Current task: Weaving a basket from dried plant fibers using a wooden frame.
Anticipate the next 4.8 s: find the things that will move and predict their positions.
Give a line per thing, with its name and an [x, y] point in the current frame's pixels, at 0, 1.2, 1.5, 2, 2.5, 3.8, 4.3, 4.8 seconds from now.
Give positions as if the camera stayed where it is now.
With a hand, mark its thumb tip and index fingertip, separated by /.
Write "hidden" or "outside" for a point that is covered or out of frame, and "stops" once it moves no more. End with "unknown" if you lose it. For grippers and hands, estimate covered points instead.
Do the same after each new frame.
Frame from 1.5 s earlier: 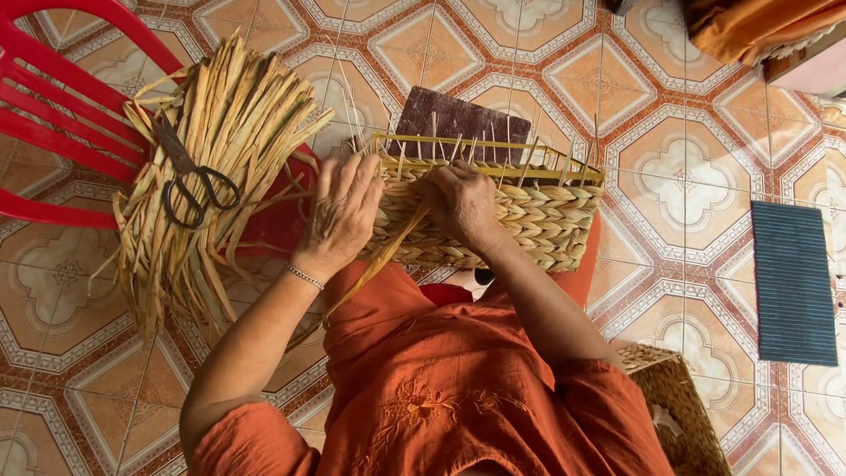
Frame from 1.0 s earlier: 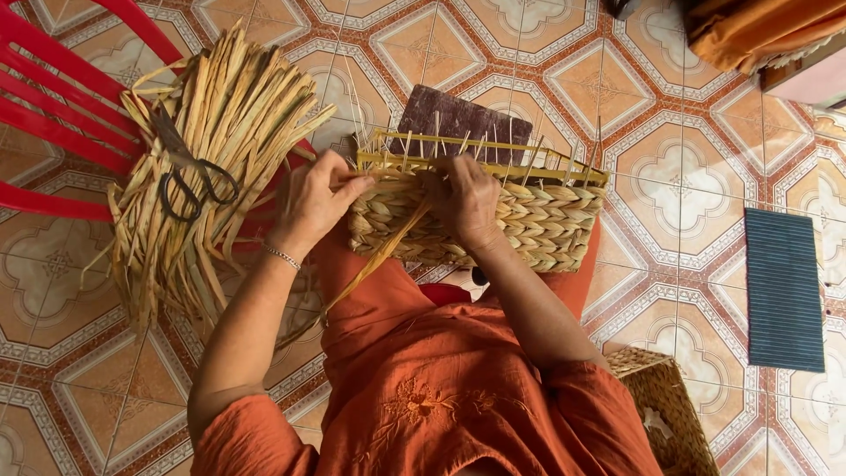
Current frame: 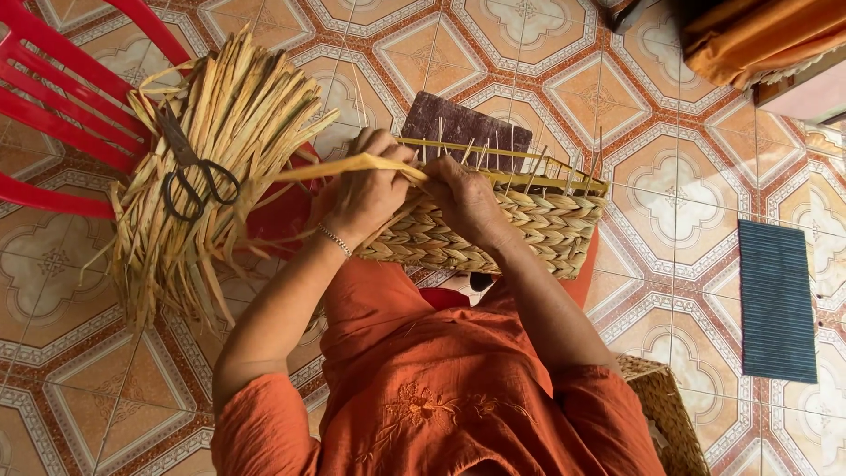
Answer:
dried fiber weaving strands: [354, 164] [366, 210] [325, 195] [296, 161] [282, 123] [357, 219] [322, 200] [310, 194]
left hand: [410, 170]/[409, 158] [356, 184]/[341, 176] [391, 231]/[376, 212] [395, 212]/[399, 200] [390, 185]/[389, 183] [367, 178]/[353, 170] [312, 226]/[316, 212] [260, 159]/[275, 155]
right hand: [428, 180]/[427, 177] [414, 170]/[418, 170] [404, 175]/[398, 164] [406, 181]/[402, 173] [410, 181]/[402, 168] [403, 174]/[395, 172] [380, 196]/[377, 171] [392, 204]/[391, 190]

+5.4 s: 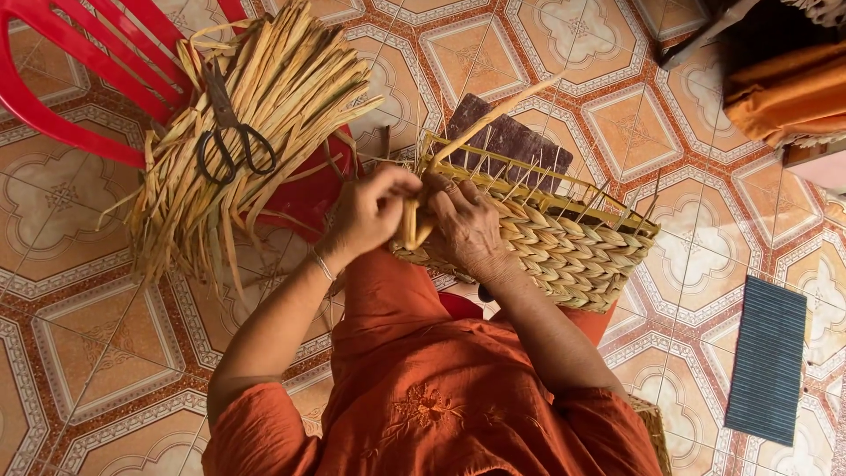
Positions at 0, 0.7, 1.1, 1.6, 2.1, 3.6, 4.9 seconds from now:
dried fiber weaving strands: [443, 156] [392, 186] [357, 154] [336, 163] [336, 158] [374, 148] [461, 286]
left hand: [413, 194]/[415, 187] [385, 156]/[387, 156] [300, 140]/[311, 142] [286, 153]/[283, 150] [400, 183]/[402, 174] [345, 131]/[334, 113] [452, 243]/[450, 216]
right hand: [437, 203]/[435, 190] [456, 193]/[458, 183] [437, 190]/[437, 172] [492, 167]/[494, 157] [420, 168]/[411, 150] [431, 149]/[440, 148] [583, 248]/[591, 243]

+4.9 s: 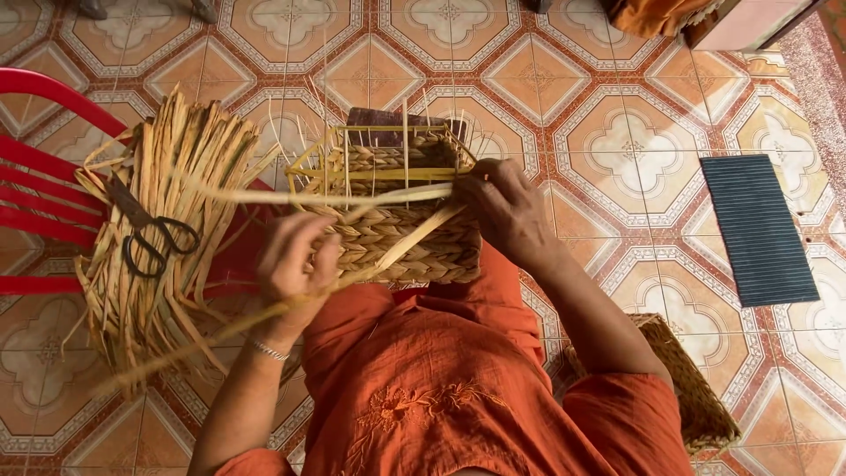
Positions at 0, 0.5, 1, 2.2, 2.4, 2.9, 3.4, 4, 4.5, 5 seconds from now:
dried fiber weaving strands: [364, 271] [418, 271] [391, 326] [378, 320] [322, 216] [379, 113] [454, 213] [487, 183] [451, 212] [429, 179]
left hand: [340, 238]/[323, 216] [455, 192]/[451, 192] [428, 224]/[423, 198] [430, 295]/[440, 268] [397, 229]/[395, 194] [470, 259]/[462, 250] [449, 178]/[472, 171] [436, 202]/[459, 203] [424, 146]/[414, 159] [400, 130]/[384, 129]
right hand: [456, 192]/[457, 184] [476, 195]/[476, 186] [459, 210]/[454, 209] [462, 201]/[459, 187] [475, 228]/[459, 194] [465, 237]/[459, 203] [454, 233]/[450, 212] [462, 225]/[455, 209] [466, 220]/[475, 211] [461, 207]/[469, 207]

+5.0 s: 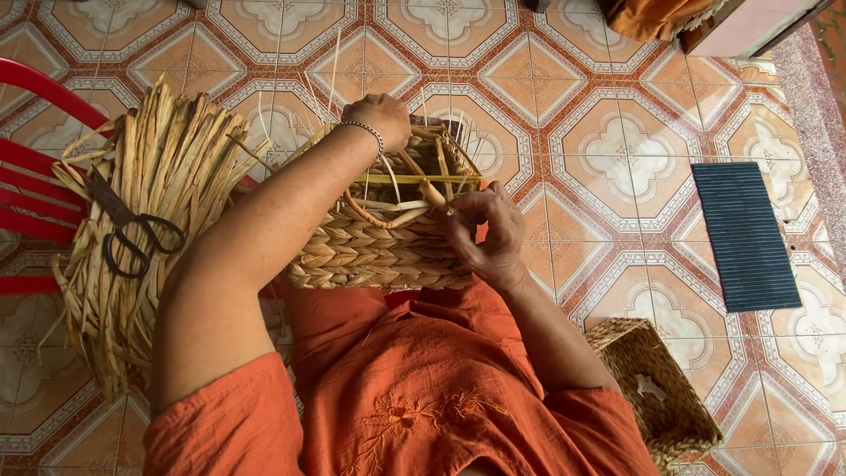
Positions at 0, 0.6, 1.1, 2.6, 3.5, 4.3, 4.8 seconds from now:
dried fiber weaving strands: [420, 181] [388, 176] [420, 221] [469, 254] [445, 204] [453, 198] [453, 200]
left hand: [394, 130]/[378, 129] [351, 108]/[358, 90] [392, 220]/[390, 217] [488, 366]/[506, 350] [414, 209]/[413, 206] [439, 186]/[420, 195] [443, 186]/[431, 194]
right hand: [452, 211]/[459, 211] [473, 200]/[485, 170] [447, 232]/[444, 197] [508, 223]/[467, 252] [453, 215]/[472, 184] [438, 211]/[464, 195] [439, 216]/[463, 192]

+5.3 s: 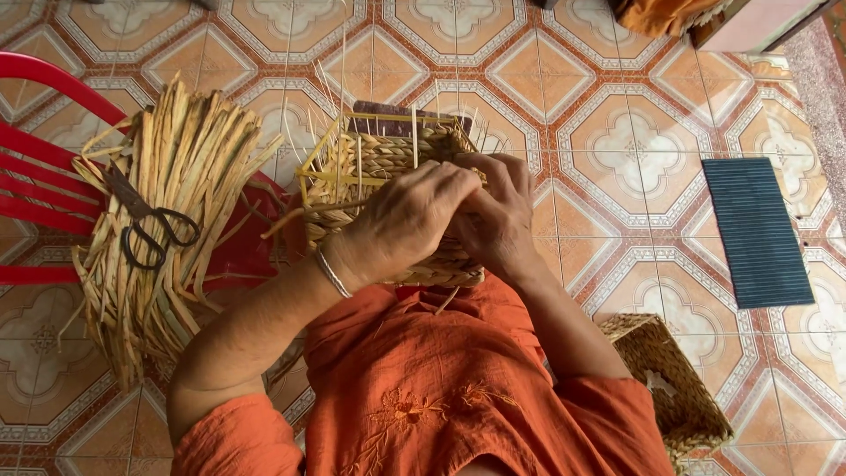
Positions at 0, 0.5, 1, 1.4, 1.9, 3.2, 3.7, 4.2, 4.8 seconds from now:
partly woven basket on yellow frame: [394, 201] [393, 204] [393, 204] [392, 207] [397, 201] [372, 204] stops
dried fiber weaving strands: [473, 180] [440, 135] [515, 141] [531, 140] [380, 276] [380, 157] [371, 199] [442, 192] [462, 164]
left hand: [457, 195]/[468, 183] [439, 207]/[438, 206] [430, 221]/[429, 223] [434, 218]/[430, 220] [447, 247]/[443, 210] [394, 199]/[357, 126] [361, 194]/[318, 145] [434, 180]/[433, 177] [438, 185]/[440, 192]
right hand: [447, 206]/[453, 190] [462, 200]/[458, 189] [463, 201]/[459, 190] [464, 203]/[460, 192] [433, 239]/[444, 238] [404, 193]/[382, 190] [419, 190]/[393, 172] [411, 161]/[402, 158] [526, 166]/[539, 146]

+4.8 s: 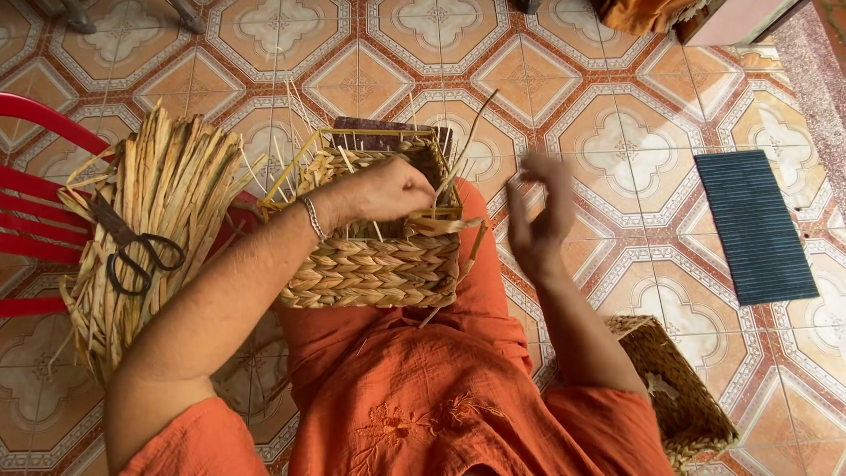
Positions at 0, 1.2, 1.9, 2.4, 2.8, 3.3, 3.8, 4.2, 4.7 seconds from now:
black metal scissors: [133, 245] [133, 245] [133, 245] [133, 245] [133, 245] [133, 245] [133, 245] [133, 245] [166, 244]
dried fiber weaving strands: [449, 178] [457, 190] [453, 211] [430, 245] [424, 247] [434, 263] [447, 234] [446, 228] [451, 205]
left hand: [426, 201]/[429, 206] [458, 181]/[428, 216] [420, 229]/[417, 228] [420, 207]/[425, 209] [427, 201]/[413, 210] [425, 199]/[410, 210] [423, 202]/[404, 217] [406, 237]/[413, 227] [203, 253]/[179, 272]
right hand: [512, 180]/[522, 160] [444, 226]/[446, 209] [445, 233]/[442, 226] [443, 202]/[447, 198] [404, 228]/[410, 225] [467, 234]/[467, 230] [465, 246]/[487, 261] [468, 229]/[481, 223] [458, 209]/[464, 210]

